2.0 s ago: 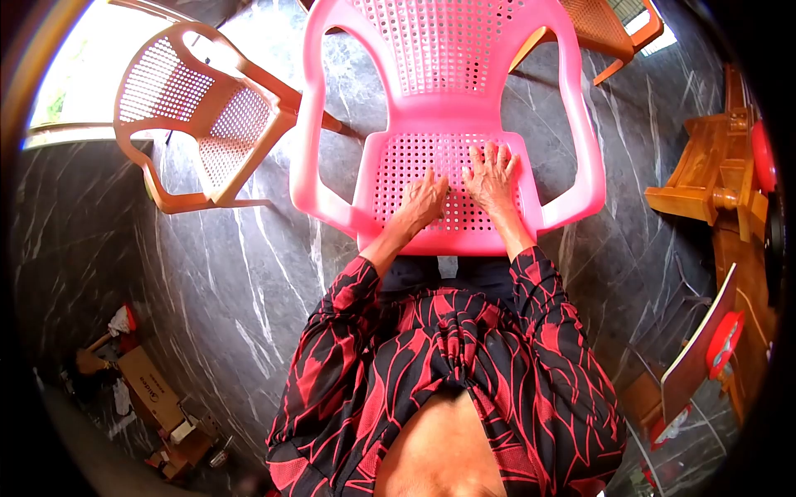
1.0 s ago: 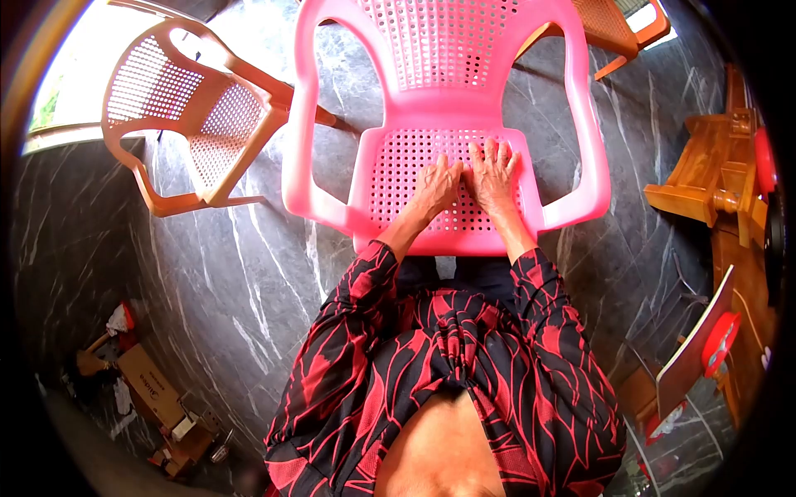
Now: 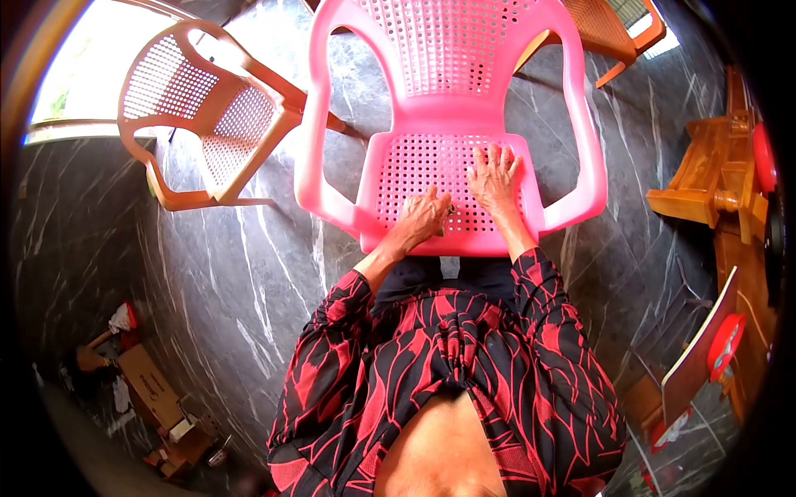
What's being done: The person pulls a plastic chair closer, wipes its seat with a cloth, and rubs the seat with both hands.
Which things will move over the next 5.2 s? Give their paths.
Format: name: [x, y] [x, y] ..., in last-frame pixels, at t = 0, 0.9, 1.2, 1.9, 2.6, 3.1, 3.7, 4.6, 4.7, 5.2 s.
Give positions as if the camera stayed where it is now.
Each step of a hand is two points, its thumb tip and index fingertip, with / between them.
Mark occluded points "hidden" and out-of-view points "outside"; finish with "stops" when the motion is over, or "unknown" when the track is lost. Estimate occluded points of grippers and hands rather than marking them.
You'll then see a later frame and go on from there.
small dark green scrubbing cloth: [444, 210] [449, 187] [448, 186] [447, 211] [451, 189] [449, 193] [447, 215] [452, 184] [452, 184] [448, 189]
left hand: [448, 211]/[443, 204] [454, 179]/[453, 173] [452, 182]/[451, 174] [449, 212]/[449, 200] [459, 187]/[456, 176] [456, 191]/[454, 179] [455, 216]/[451, 206] [459, 177]/[458, 169] [459, 175]/[457, 169] [456, 182]/[452, 176]

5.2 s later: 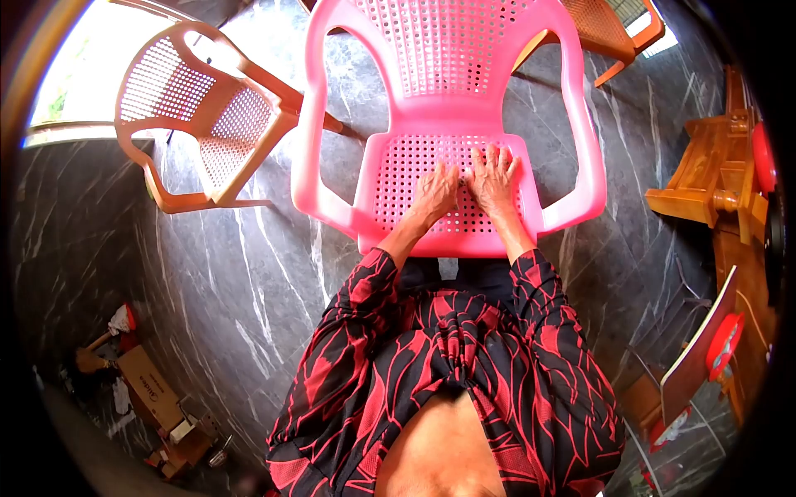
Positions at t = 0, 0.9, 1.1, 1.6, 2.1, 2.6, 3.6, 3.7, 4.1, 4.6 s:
small dark green scrubbing cloth: [446, 190] [446, 205] [447, 197] [447, 188] [444, 199] [443, 206] [446, 189] [446, 192] [445, 208] [446, 196]
left hand: [454, 183]/[451, 177] [451, 204]/[450, 192] [453, 194]/[451, 186] [455, 177]/[451, 170] [449, 195]/[447, 185] [449, 200]/[446, 194] [451, 183]/[449, 173] [451, 188]/[449, 176] [450, 204]/[447, 195] [452, 191]/[450, 182]

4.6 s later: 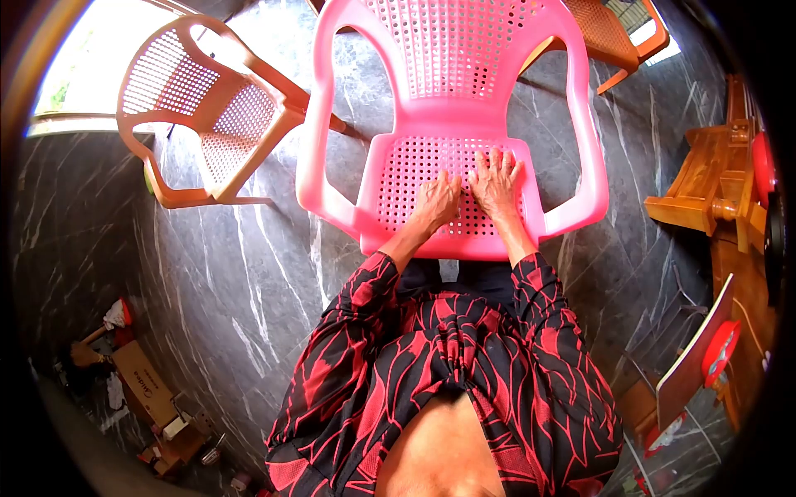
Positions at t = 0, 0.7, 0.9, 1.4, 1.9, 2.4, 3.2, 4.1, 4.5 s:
left hand: [454, 193]/[452, 185] [455, 192]/[453, 178] [455, 200]/[451, 189] [452, 212]/[450, 199] [458, 189]/[454, 181] [457, 196]/[453, 181] [450, 210]/[448, 202] [454, 187]/[452, 176] [449, 208]/[445, 195]

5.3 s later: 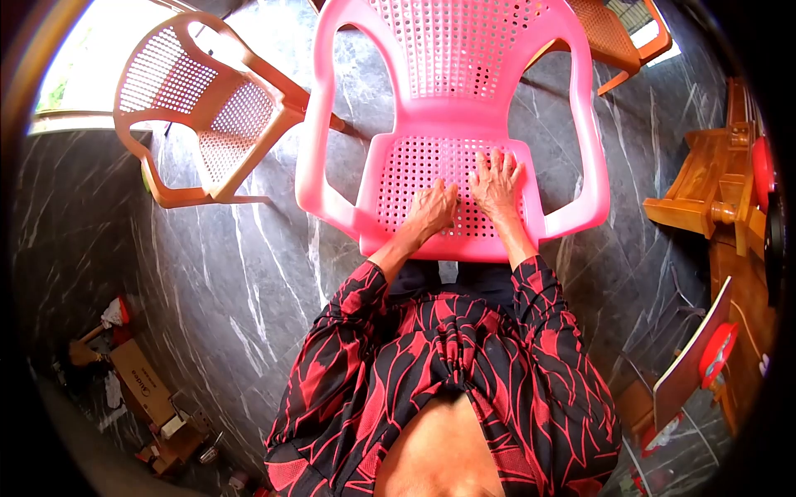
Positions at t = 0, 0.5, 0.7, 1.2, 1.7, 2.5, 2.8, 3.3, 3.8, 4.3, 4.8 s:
small dark green scrubbing cloth: [445, 206] [446, 198] [447, 199] [446, 212] [446, 204] [446, 200] [446, 203] [447, 190] [445, 211] [448, 214] [452, 194]
left hand: [455, 201]/[450, 194] [455, 191]/[452, 184] [454, 194]/[451, 186] [451, 208]/[448, 199] [456, 197]/[450, 190] [454, 196]/[451, 186] [453, 197]/[451, 187] [455, 186]/[451, 176] [447, 214]/[445, 202] [449, 216]/[450, 207] [462, 188]/[457, 180]

